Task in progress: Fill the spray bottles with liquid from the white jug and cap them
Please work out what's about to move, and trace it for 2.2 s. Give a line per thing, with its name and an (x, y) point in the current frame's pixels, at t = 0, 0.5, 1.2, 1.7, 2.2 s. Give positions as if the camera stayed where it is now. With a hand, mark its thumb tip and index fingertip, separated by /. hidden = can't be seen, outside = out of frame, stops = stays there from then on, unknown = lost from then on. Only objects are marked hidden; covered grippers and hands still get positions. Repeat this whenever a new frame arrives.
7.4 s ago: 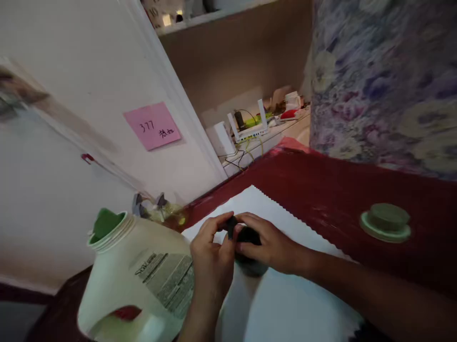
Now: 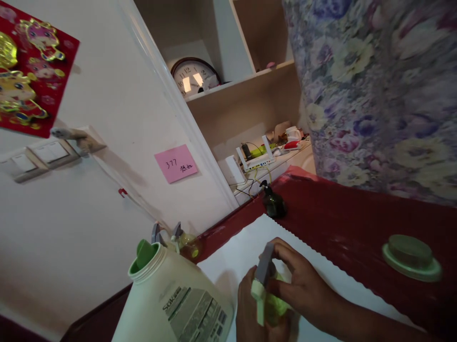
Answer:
translucent yellow spray bottle: (273, 298) (268, 292) (269, 289) (268, 288) (267, 292)
gray and green trigger spray head with tube: (264, 269) (281, 250) (324, 214) (314, 261) hidden
left hand: (285, 307)/(268, 269) (286, 305)/(263, 266) (281, 306)/(255, 268) stops
right hand: (264, 282)/(268, 272) (266, 261)/(259, 248) (301, 221)/(291, 201) (319, 247)/(311, 256) (292, 294)/(270, 253)

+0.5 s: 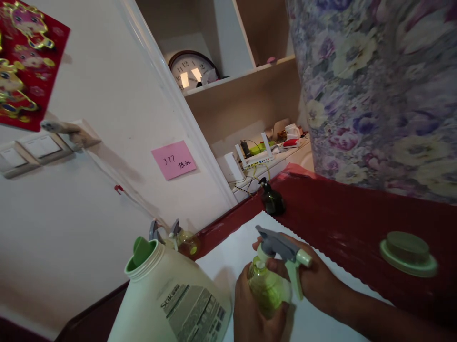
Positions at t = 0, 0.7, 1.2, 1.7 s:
gray and green trigger spray head with tube: (281, 247) (324, 211) (312, 257) hidden
left hand: (284, 302)/(262, 263) (279, 302)/(253, 265) stops
right hand: (265, 259)/(258, 246) (301, 218)/(291, 198) (317, 243)/(309, 253) (291, 290)/(268, 251)

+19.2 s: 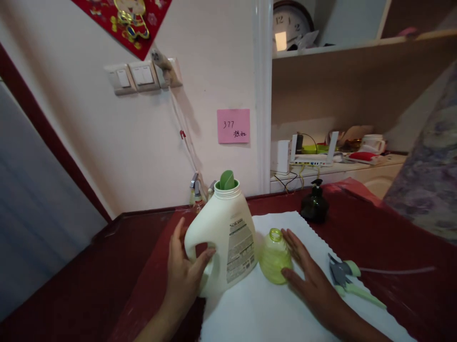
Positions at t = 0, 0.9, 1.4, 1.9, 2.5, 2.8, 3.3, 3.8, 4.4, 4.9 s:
translucent yellow spray bottle: (276, 258) (280, 261) (280, 258) (281, 258) (281, 253) (280, 253) (278, 254) (280, 254) (300, 271) (300, 273)
gray and green trigger spray head with tube: (342, 275) (349, 282) (355, 240) (364, 166) (286, 228) (284, 229) (282, 228) (288, 231) (310, 246) (299, 243)
left hand: (207, 243)/(184, 220) (292, 278)/(276, 238) (293, 292)/(292, 250) (293, 296)/(293, 250) (293, 297)/(291, 247) (296, 299)/(295, 251) (296, 297)/(294, 251) (295, 298)/(295, 256) (306, 312)/(315, 274) (311, 316)/(320, 276)
right hand: (277, 269)/(283, 232) (351, 281)/(330, 280) (355, 237)/(335, 222) (329, 179)/(346, 160) (281, 230)/(285, 215) (277, 231)/(280, 215) (275, 232)/(274, 218) (284, 240)/(269, 229) (301, 255)/(280, 231) (297, 253)/(299, 258)

